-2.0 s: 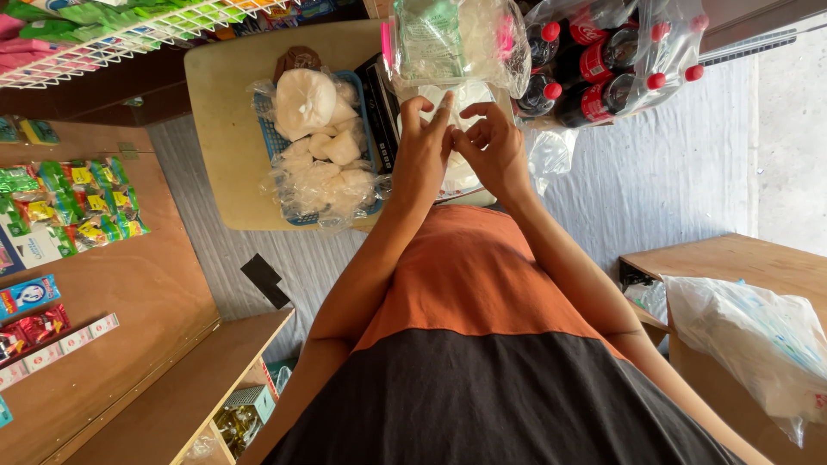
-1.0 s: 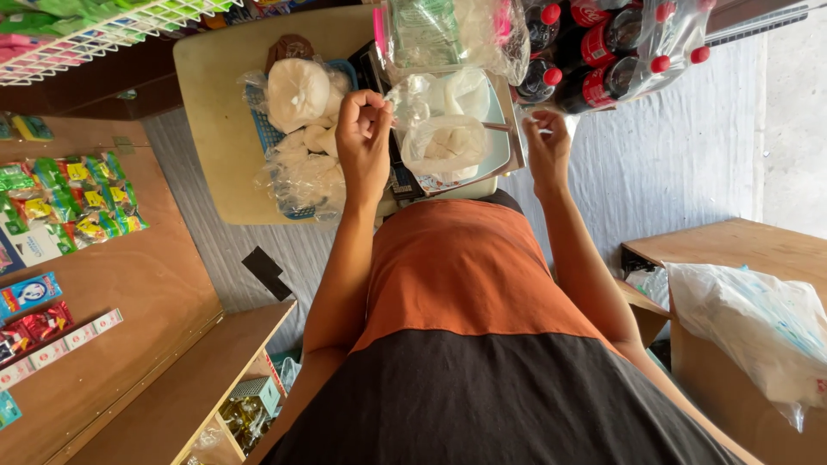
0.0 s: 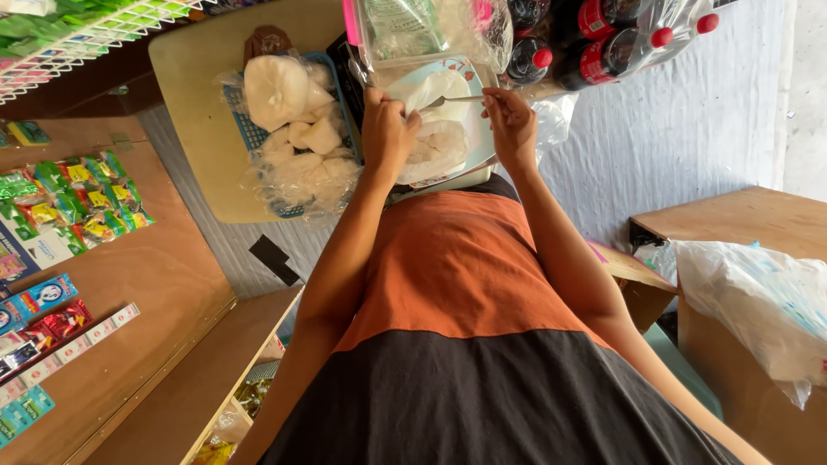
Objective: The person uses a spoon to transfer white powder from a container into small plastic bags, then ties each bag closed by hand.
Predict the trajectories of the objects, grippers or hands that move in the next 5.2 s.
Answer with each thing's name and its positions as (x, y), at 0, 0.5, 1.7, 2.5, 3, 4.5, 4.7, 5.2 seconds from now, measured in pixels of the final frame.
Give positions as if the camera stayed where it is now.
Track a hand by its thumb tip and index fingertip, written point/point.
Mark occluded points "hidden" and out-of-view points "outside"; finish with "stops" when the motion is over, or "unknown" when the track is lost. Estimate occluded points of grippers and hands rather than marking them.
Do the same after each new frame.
metal spoon: (460, 99) (477, 105) (470, 130) (469, 122) (457, 130) (472, 132) stops
small clear plastic bag: (408, 114) (399, 114) (388, 131) (392, 130) (412, 134) (394, 131) stops
left hand: (418, 113)/(402, 117) (416, 101)/(398, 110) (390, 135)/(385, 116) (399, 139)/(395, 114) (420, 128)/(414, 109) (392, 117)/(379, 103) (394, 117)/(383, 101) (398, 115)/(386, 105)
right hand: (486, 99)/(483, 93) (514, 104)/(508, 93) (511, 114)/(499, 119) (522, 103)/(508, 111) (497, 120)/(488, 120) (506, 118)/(498, 122) (523, 113)/(511, 121) (529, 110)/(515, 118)

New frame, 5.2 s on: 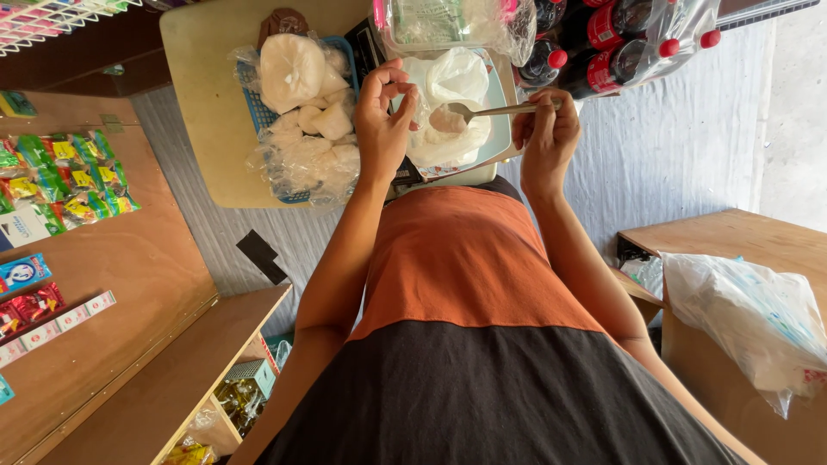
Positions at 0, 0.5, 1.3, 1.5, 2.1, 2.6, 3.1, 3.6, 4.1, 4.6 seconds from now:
metal spoon: (495, 111) (483, 107) (478, 121) (490, 127) (473, 127) (486, 119) (500, 116) (481, 109) (451, 122) (470, 131)
left hand: (416, 92)/(406, 81) (426, 88)/(415, 76) (414, 89)/(402, 74) (408, 90)/(396, 79) (410, 94)/(397, 85) (410, 95)/(397, 85) (418, 94)/(406, 84) (424, 93)/(410, 86) (419, 89)/(407, 83) (399, 77)/(386, 67)
right hand: (549, 95)/(533, 103) (526, 96)/(512, 102) (533, 122)/(520, 120) (549, 126)/(534, 124) (493, 132)/(486, 128) (527, 106)/(515, 110) (558, 99)/(541, 108) (531, 92)/(517, 97) (483, 132)/(477, 126) (493, 111)/(504, 89)

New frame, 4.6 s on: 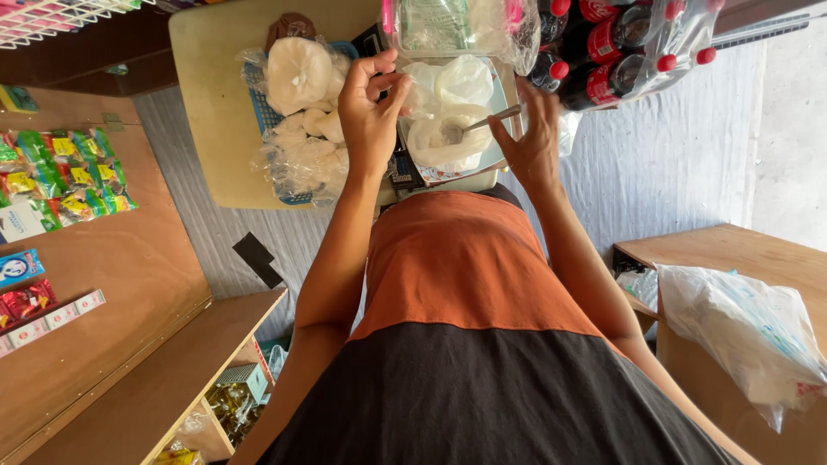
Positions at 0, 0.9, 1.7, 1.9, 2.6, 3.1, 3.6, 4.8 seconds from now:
metal spoon: (483, 123) (483, 123) (483, 123) (483, 123) (483, 123) (483, 122) (483, 121) (515, 97)
small clear plastic bag: (413, 94) (470, 84) (476, 86) (474, 71) (449, 88) (437, 89) (413, 99) (415, 92)
left hand: (407, 80)/(394, 70) (482, 116)/(477, 70) (448, 96)/(463, 76) (436, 85)/(428, 64) (438, 78)/(443, 76) (410, 74)/(419, 77) (393, 76)/(399, 79) (402, 76)/(407, 80)
right hand: (497, 116)/(508, 96) (492, 35)/(482, 45) (492, 46)/(485, 54) (479, 60)/(473, 59) (455, 86)/(455, 76) (466, 84)/(457, 75) (503, 111)/(500, 119) (559, 82)/(547, 89)

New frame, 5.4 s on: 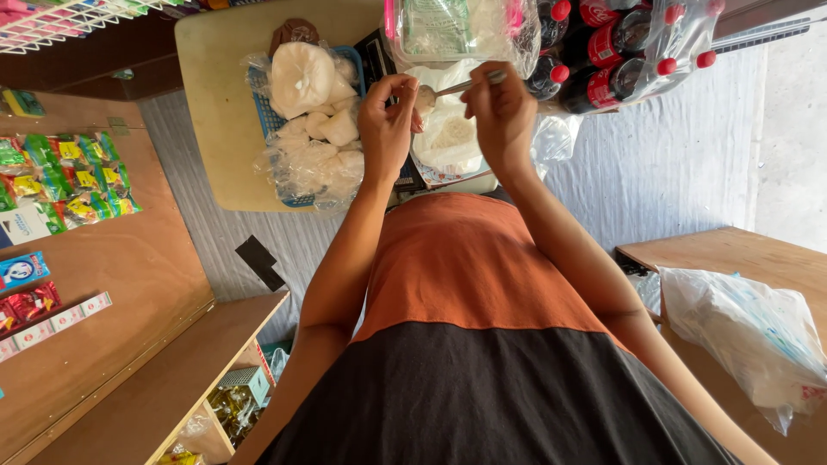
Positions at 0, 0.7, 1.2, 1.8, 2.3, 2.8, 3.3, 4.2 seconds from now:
metal spoon: (456, 88) (501, 112) (486, 123) (511, 96) (455, 107) (483, 125) (478, 124) (468, 122)
small clear plastic bag: (421, 99) (412, 98) (411, 100) (419, 96) (418, 95) (407, 92) (414, 93) (407, 54)
left hand: (415, 84)/(419, 86) (397, 77)/(402, 78) (396, 79)/(402, 80) (405, 80)/(410, 82) (407, 79)/(410, 82) (390, 68)/(396, 69) (403, 71)/(406, 68) outside
right hand: (482, 75)/(478, 79) (534, 98)/(525, 103) (509, 108)/(500, 114) (557, 82)/(544, 89) (474, 116)/(472, 109) (504, 114)/(507, 107) (429, 94)/(432, 80) (415, 99)/(413, 66)

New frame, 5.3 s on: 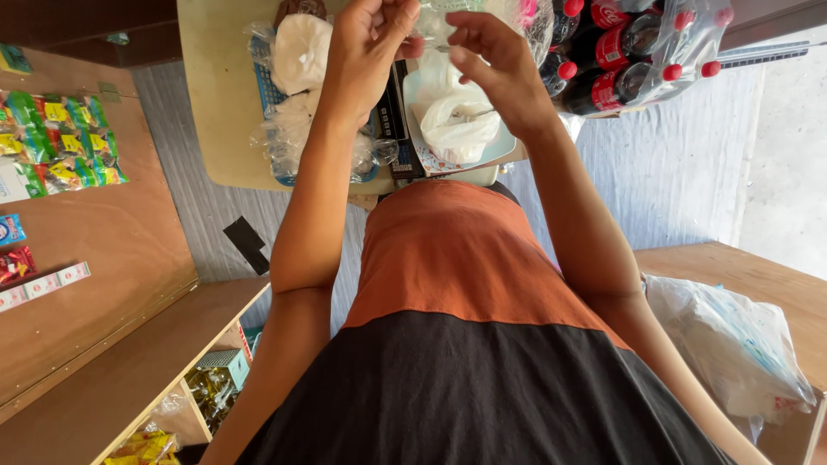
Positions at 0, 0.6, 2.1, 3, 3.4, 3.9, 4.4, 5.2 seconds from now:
metal spoon: (479, 114) (479, 114) (479, 114) (499, 106) (497, 110) (515, 105) (493, 61) (531, 96)
small clear plastic bag: (432, 49) (427, 59) (431, 71) (436, 75) (432, 77) (431, 75) (431, 76) (396, 72)
left hand: (410, 7)/(415, 8) (415, 60)/(410, 56) (418, 64)/(420, 57) (419, 63)/(419, 55) (415, 62)/(417, 52) (414, 59)/(417, 50) (421, 63)/(424, 51) (379, 63)/(379, 51)
right hand: (460, 54)/(452, 14) (459, 37)/(452, 45) (518, 70)/(523, 63) (514, 99)/(505, 102) (520, 100)/(509, 105) (546, 96)/(533, 102) (527, 50)/(515, 58) (572, 88)/(562, 95)

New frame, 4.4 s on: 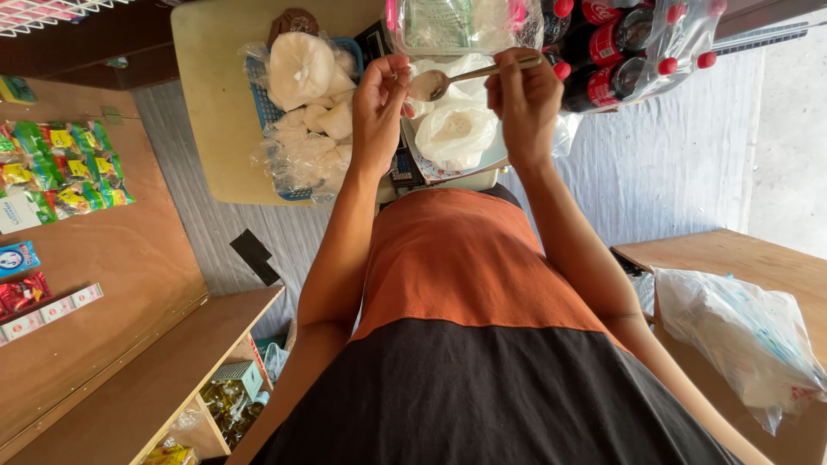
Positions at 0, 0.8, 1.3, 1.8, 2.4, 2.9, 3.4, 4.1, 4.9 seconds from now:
metal spoon: (473, 74) (518, 103) (497, 99) (496, 99) (494, 98) (498, 96) (521, 96) (516, 104) (487, 113)
small clear plastic bag: (417, 87) (381, 85) (332, 122) (331, 152) (299, 122) (288, 135) hidden hidden hidden
small clear plastic bag: hidden hidden hidden hidden hidden hidden hidden (418, 30) (444, 57)
left hand: (406, 75)/(408, 63) (364, 78)/(364, 66) (326, 117)/(322, 111) (319, 155)/(309, 140) (283, 108)/(283, 111) (270, 137)/(269, 131) (400, 69)/(384, 61) (416, 21)/(405, 13) (421, 51)/(436, 36)
right hand: (510, 56)/(498, 64) (558, 89)/(549, 97) (541, 81)/(532, 88) (540, 82)/(529, 87) (542, 80)/(531, 86) (546, 80)/(534, 85) (566, 82)/(550, 90) (546, 89)/(534, 97) (544, 70)/(513, 72)

